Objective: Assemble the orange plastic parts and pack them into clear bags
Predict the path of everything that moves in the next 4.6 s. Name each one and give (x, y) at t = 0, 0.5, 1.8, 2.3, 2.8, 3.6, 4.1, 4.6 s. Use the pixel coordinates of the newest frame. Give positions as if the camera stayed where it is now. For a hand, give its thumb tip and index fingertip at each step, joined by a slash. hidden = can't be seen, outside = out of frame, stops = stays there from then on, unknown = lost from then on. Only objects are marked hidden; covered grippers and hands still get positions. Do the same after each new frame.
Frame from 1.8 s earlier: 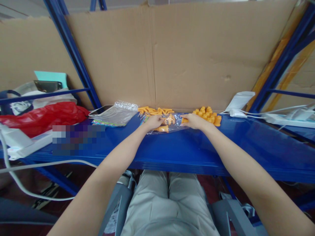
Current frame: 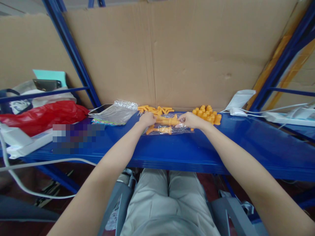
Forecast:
right hand: (175, 126)/(182, 126) (175, 126)/(173, 125) (179, 125)/(177, 124) (175, 128)/(171, 125) (175, 125)/(169, 121) (178, 125)/(174, 124) (174, 127)/(180, 128) (173, 126)/(179, 128)

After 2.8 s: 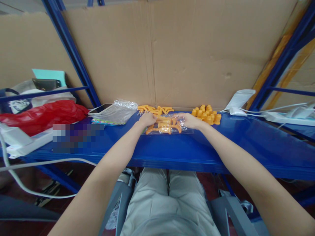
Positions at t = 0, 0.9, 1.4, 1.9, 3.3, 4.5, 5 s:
left hand: (155, 118)/(153, 121) (155, 114)/(151, 118) (156, 115)/(153, 116) (157, 115)/(154, 117) (163, 117)/(165, 115) (164, 118)/(165, 117) (165, 119)/(166, 118)
right hand: (175, 124)/(169, 120) (178, 125)/(174, 123) (174, 126)/(180, 127) (173, 125)/(179, 127) (172, 128)/(175, 129) (167, 125)/(175, 128) (167, 123)/(178, 127)

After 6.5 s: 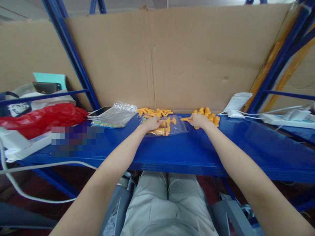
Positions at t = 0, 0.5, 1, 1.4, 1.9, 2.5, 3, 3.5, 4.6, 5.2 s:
orange plastic toy horn: (189, 120) (187, 125) (183, 120) (174, 123) (169, 124) (167, 125) (166, 123) hidden hidden hidden
left hand: (161, 121)/(161, 121) (160, 120)/(160, 121) (160, 120)/(160, 121) (160, 120)/(160, 121) (159, 116)/(160, 115) (157, 111)/(160, 111) (156, 111)/(160, 112) (157, 112)/(160, 112) (152, 121)/(148, 129) unknown
right hand: (189, 122)/(187, 121) (189, 124)/(184, 125) (191, 120)/(184, 120) (182, 122)/(178, 122) (177, 126)/(175, 128) (173, 126)/(171, 126) (173, 125)/(174, 125) (175, 126)/(169, 122) (174, 124)/(177, 126) (177, 126)/(177, 127)

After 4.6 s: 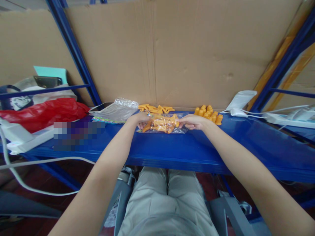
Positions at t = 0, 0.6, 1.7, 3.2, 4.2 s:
clear plastic bag with colorful header: (162, 123) (162, 124) (162, 124) (163, 124) (171, 130)
right hand: (175, 121)/(178, 124) (178, 123)/(178, 124) (174, 122)/(178, 121) (177, 116)/(179, 122) (185, 114)/(189, 114)

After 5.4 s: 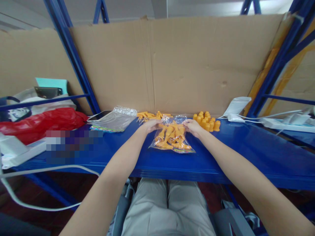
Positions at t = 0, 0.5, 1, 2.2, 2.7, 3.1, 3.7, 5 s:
left hand: (163, 122)/(163, 121) (158, 120)/(159, 120) (161, 121)/(161, 120) (161, 129)/(161, 126) (156, 127)/(159, 126) (157, 125)/(158, 127) (173, 127)/(176, 128) (174, 126)/(174, 131)
right hand: (182, 124)/(183, 123) (184, 124)/(184, 123) (181, 125)/(181, 124) (180, 127)/(180, 125) (184, 127)/(181, 126) (183, 124)/(176, 127) (176, 126)/(172, 130) (174, 126)/(177, 128)

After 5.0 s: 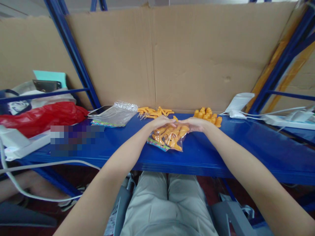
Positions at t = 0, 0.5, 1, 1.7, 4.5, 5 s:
clear plastic bag with colorful header: (168, 136) (169, 139) (170, 140) (169, 141) (256, 124) (260, 125)
right hand: (175, 121)/(178, 124) (176, 128)/(178, 127) (176, 124)/(172, 128) (173, 129)/(173, 129) (257, 121)/(268, 123) (257, 119)/(261, 119)

